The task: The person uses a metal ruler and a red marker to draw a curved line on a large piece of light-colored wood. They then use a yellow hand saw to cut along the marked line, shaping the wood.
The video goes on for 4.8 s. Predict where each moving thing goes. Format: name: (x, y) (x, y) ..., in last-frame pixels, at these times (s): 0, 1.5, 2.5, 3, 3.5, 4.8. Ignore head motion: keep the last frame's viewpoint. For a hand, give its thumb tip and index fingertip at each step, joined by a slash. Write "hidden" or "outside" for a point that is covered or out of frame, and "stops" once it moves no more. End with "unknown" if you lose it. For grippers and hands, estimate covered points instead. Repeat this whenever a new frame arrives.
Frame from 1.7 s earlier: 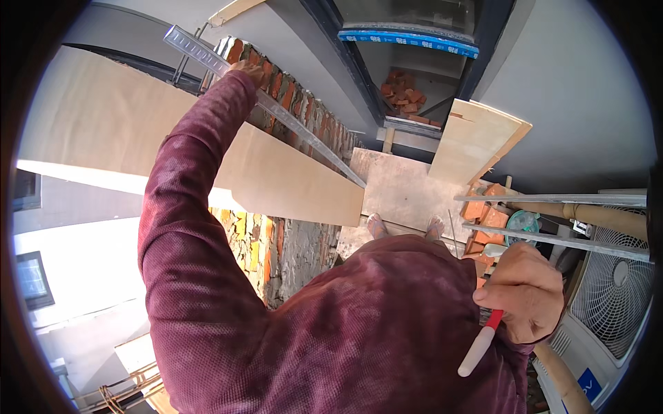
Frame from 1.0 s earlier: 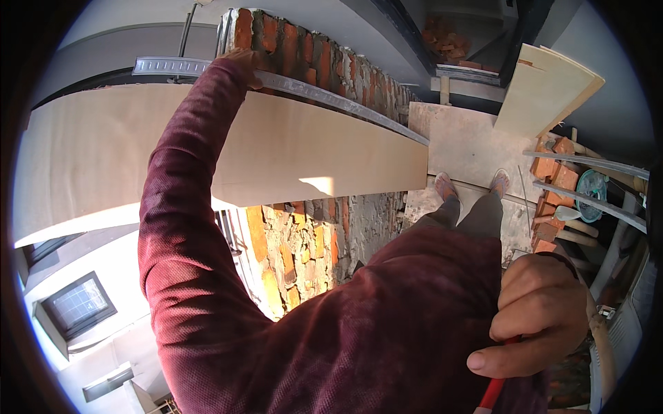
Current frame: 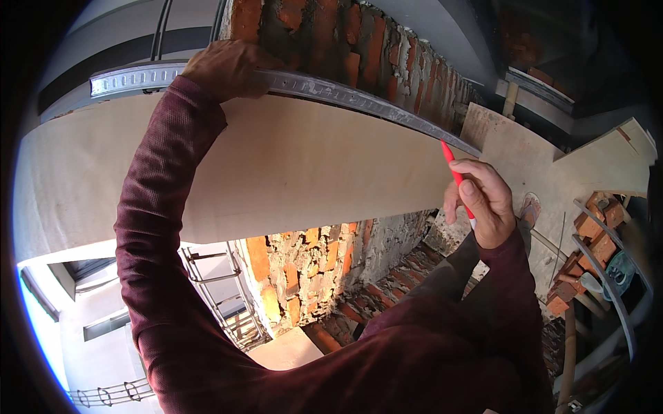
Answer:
long silver metal straightedge: (306, 88) (315, 83) (320, 74) (344, 108) hidden (294, 280)
red marker with white end: (458, 181) (310, 113) (322, 107) (512, 155) (456, 177) (335, 255)
left hand: (257, 85)/(277, 64) (248, 84)/(273, 54) (257, 78)/(269, 55) (245, 101)/(265, 79) unknown
right hand: (471, 182)/(448, 172) (286, 109)/(279, 100) (299, 107)/(293, 95) (492, 148)/(488, 133) (438, 189)/(436, 168) (322, 281)/(310, 242)

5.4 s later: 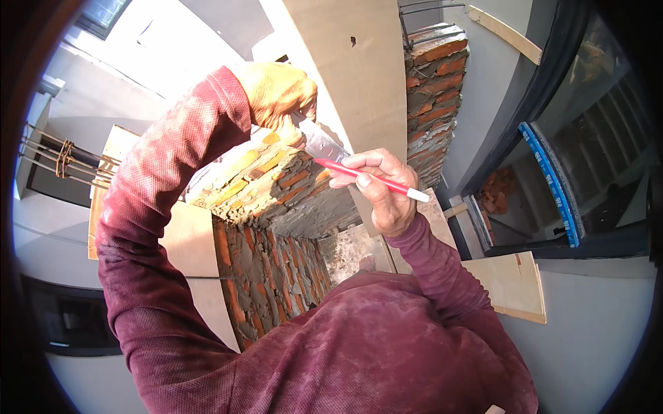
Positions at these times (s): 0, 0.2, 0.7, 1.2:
long silver metal straightedge: (323, 145) (314, 152) (299, 161) (295, 157)
red marker with white end: (371, 179) (363, 175) (342, 178) (340, 176)
left hand: (297, 139)/(304, 114) (287, 151)/(294, 128) (278, 164)/(286, 148) (280, 170)/(286, 150)
right hand: (361, 171)/(352, 158) (341, 165)/(342, 163) (319, 171)/(322, 166) (315, 170)/(318, 164)

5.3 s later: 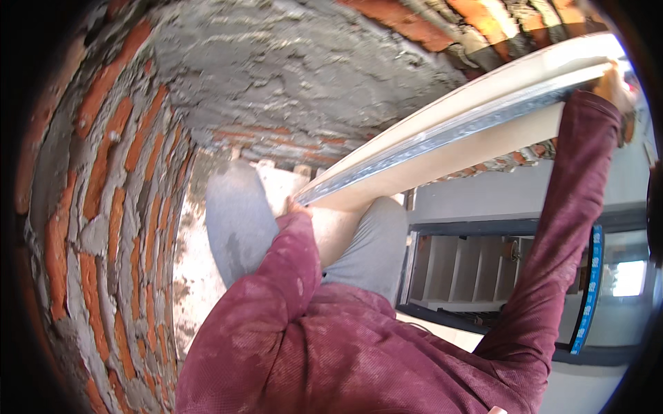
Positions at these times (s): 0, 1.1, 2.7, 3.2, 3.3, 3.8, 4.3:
long silver metal straightedge: (487, 117) (498, 68) (493, 94) (526, 65) (524, 60) (540, 42) (545, 38)
left hand: (286, 194)/(295, 189) (280, 192)/(287, 187) (301, 211)/(294, 210) (451, 136)/(435, 91) (458, 117)/(441, 80) (451, 113)/(441, 95) (451, 112)/(442, 95)

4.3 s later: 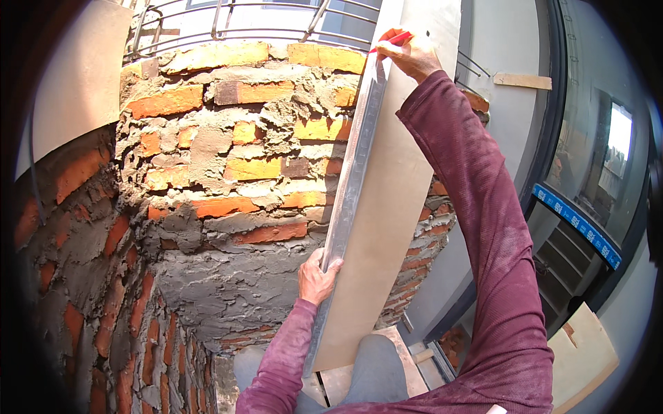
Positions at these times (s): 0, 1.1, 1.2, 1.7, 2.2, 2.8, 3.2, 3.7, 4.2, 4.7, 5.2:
long silver metal straightedge: (360, 150) (367, 158) (370, 157) (362, 170) (361, 158) (358, 3) outside (361, 31) (377, 25) (282, 18) outside
red marker with white end: (394, 41) (393, 40) (395, 39) (409, 104) (386, 132) (398, 46) (489, 92) (470, 58) (440, 58) (352, 38) outside
long light plywood board: (404, 114) (404, 114) (404, 114) (404, 114) (404, 114) (404, 114) (404, 114) (396, 101) (396, 73) (329, 87) outside
left hand: (341, 261)/(332, 254) (344, 262)/(334, 255) (345, 262)/(335, 255) (342, 263)/(333, 256) (342, 283)/(325, 271) outside unknown
right hand: (376, 43)/(381, 46) (375, 45)/(382, 45) (375, 46)/(380, 44) (375, 95)/(402, 88) (354, 136)/(376, 119) (379, 54)/(395, 26) (459, 104)/(470, 67) (450, 67)/(443, 39) (435, 77)/(415, 26) (352, 60)/(323, 11) outside

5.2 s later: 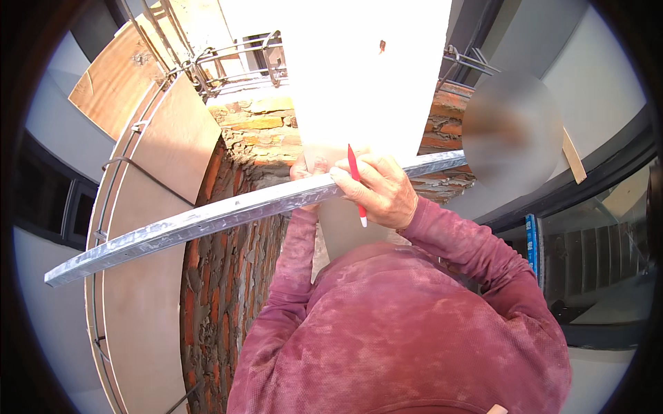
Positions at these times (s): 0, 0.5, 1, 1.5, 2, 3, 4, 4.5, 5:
long silver metal straightedge: (306, 190) (313, 112) (268, 117) (261, 101) (372, 55) (335, 103) outside outside hidden
red marker with white end: (356, 184) (309, 114) (235, 132) (396, 133) (491, 73) (479, 87) hidden hidden hidden
long light plywood board: (360, 119) (364, 88) (310, 107) (286, 110) (348, 92) (348, 135) (299, 32) outside outside
left hand: (327, 161)/(326, 158) (296, 121)/(292, 107) (254, 119)/(256, 106) (225, 96)/(239, 105) (247, 59)/(259, 54) (241, 132)/(251, 130) (166, 45)/(175, 39) outside unknown
right hand: (351, 191)/(337, 172) (313, 126)/(291, 93) (241, 139)/(215, 115) (340, 140)/(357, 96) (449, 81)/(471, 44) (436, 89)/(452, 57) outside unknown

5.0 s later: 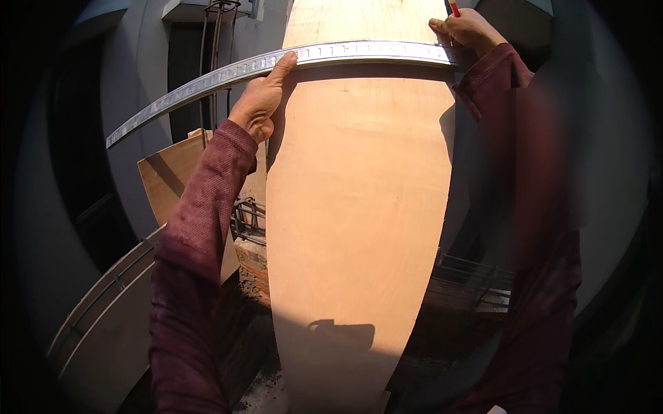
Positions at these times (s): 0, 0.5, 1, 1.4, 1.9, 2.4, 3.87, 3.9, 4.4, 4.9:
long silver metal straightedge: (363, 51) (364, 64) (382, 62) (432, 76) (420, 79) (428, 82) (389, 62) (386, 59) (367, 64) (417, 94)
red marker with white end: (454, 8) (480, 74) (516, 80) (501, 86) (531, 104) (536, 98) (459, 69) (459, 66) (472, 79) (551, 119)
long light plywood board: (360, 166) (371, 153) (393, 131) (401, 138) (418, 140) (429, 138) (433, 162) (432, 163) (426, 168) (432, 183)
left hand: (294, 57)/(289, 79) (301, 61)/(307, 86) (323, 57)/(337, 86) (319, 59)/(342, 71) (344, 61)/(369, 89) (345, 69)/(372, 93) (340, 54)/(389, 106) (337, 52)/(388, 104) (353, 52)/(385, 88) (365, 72)/(387, 101)
right hand: (420, 20)/(434, 33) (448, 83)/(475, 74) (483, 96)/(502, 67) (477, 108)/(497, 84) (501, 120)/(523, 99) (518, 117)/(530, 91) (437, 85)/(447, 61) (434, 85)/(445, 60) (444, 86)/(450, 56) (526, 118)/(537, 123)

